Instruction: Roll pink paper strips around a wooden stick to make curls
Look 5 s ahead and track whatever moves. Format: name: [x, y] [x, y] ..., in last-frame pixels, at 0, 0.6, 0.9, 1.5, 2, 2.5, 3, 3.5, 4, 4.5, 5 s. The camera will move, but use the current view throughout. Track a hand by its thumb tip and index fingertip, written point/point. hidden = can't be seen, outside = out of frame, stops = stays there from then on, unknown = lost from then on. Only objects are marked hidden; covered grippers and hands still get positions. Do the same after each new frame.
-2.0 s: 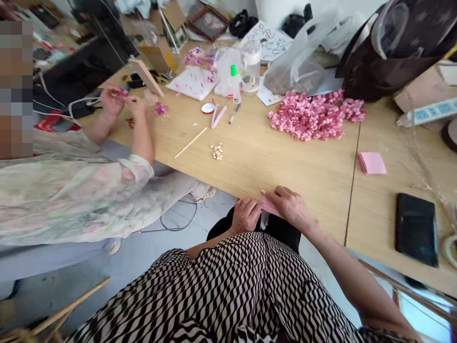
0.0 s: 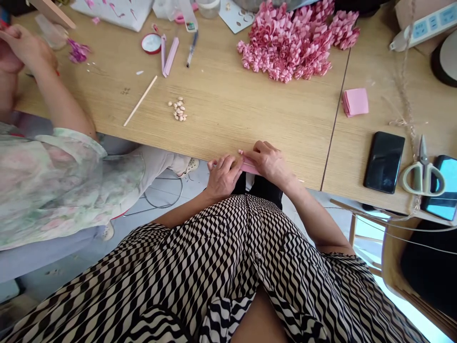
thin wooden stick: [257, 169] [258, 167] [259, 167] [257, 168] [258, 167] [259, 164] [260, 162] [259, 164] [259, 162] stops
right hand: [244, 157]/[245, 155] [244, 156]/[245, 156] [250, 158]/[247, 157] [251, 165]/[249, 167] [250, 156]/[248, 157] [255, 159]/[252, 159] [248, 154]/[245, 153] [248, 155]/[245, 153] [249, 161]/[246, 160] [250, 159]/[246, 159] [254, 156]/[249, 154]

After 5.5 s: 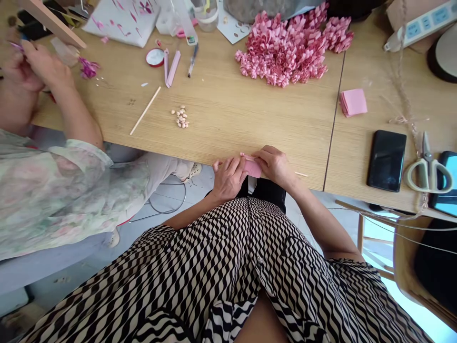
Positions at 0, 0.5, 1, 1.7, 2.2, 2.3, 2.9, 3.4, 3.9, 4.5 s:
left hand: [248, 169]/[247, 156] [248, 169]/[247, 155] [248, 168]/[247, 155] [248, 169]/[247, 156] [240, 157]/[243, 150] [244, 158]/[247, 149] [244, 154]/[246, 153] stops
right hand: [255, 157]/[251, 156] [255, 157]/[251, 156] [254, 157]/[251, 157] [254, 160]/[252, 159] [256, 160]/[256, 162] [256, 160]/[255, 162] [257, 159]/[257, 162] [261, 159]/[260, 162] [258, 157]/[256, 160] [264, 156]/[262, 159]

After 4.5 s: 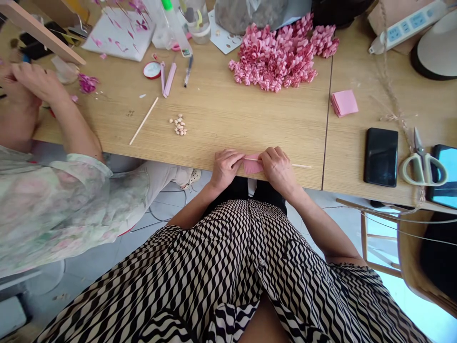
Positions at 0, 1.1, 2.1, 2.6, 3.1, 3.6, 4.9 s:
thin wooden stick: [264, 159] [264, 160] [271, 160] [270, 162] [269, 167] [266, 169] [265, 178]
left hand: [245, 158]/[246, 156] [247, 157]/[249, 155] [247, 158]/[249, 153] [248, 156]/[248, 156] [241, 177]/[243, 174] [242, 181]/[244, 176] [242, 182]/[245, 179]
right hand: [262, 159]/[260, 162] [261, 157]/[259, 161] [271, 159]/[268, 160] [268, 161]/[265, 163] [264, 166]/[260, 167] [260, 170]/[257, 172] [260, 177]/[256, 179]

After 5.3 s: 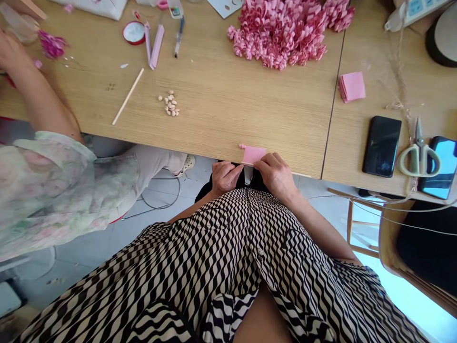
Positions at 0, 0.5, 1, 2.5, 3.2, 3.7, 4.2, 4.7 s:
left hand: [240, 169]/[244, 165] [241, 169]/[243, 165] [240, 169]/[242, 166] [242, 167]/[245, 162] [242, 165]/[244, 161] [245, 163]/[245, 157] [247, 162]/[246, 153] [244, 165]/[245, 157]
right hand: [260, 165]/[255, 168] [260, 166]/[255, 168] [260, 165]/[255, 168] [258, 164]/[255, 165] [249, 154]/[241, 147] [246, 157]/[242, 149] [255, 160]/[254, 163] [255, 160]/[254, 163]

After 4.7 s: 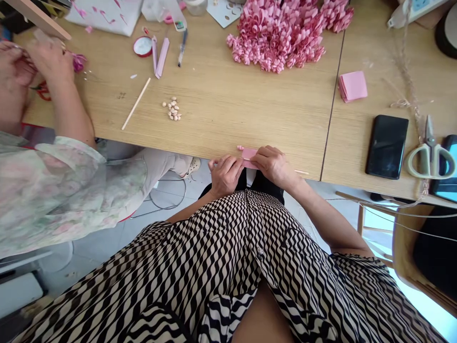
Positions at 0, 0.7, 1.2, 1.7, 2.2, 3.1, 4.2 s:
right hand: [253, 161]/[252, 164] [257, 156]/[255, 159] [258, 155]/[254, 160] [252, 154]/[247, 151] [247, 155]/[245, 151] [250, 155]/[244, 152] [260, 151]/[252, 147]

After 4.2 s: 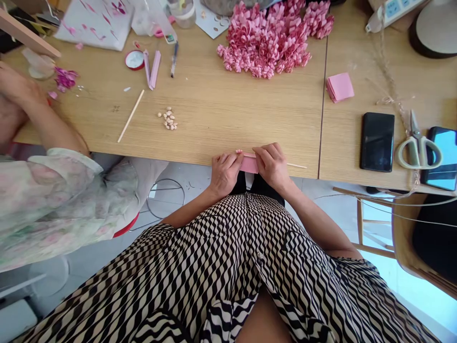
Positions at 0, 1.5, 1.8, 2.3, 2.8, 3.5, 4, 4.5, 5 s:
left hand: [243, 162]/[245, 154] [245, 164]/[245, 153] [245, 163]/[245, 153] [244, 164]/[245, 153] [243, 154]/[244, 147] stops
right hand: [257, 154]/[250, 151] [257, 154]/[250, 151] [258, 154]/[251, 150] [255, 154]/[251, 153] [253, 157]/[255, 158] [256, 155]/[257, 158] [255, 154]/[256, 158] [265, 155]/[264, 158] [264, 155]/[264, 158]

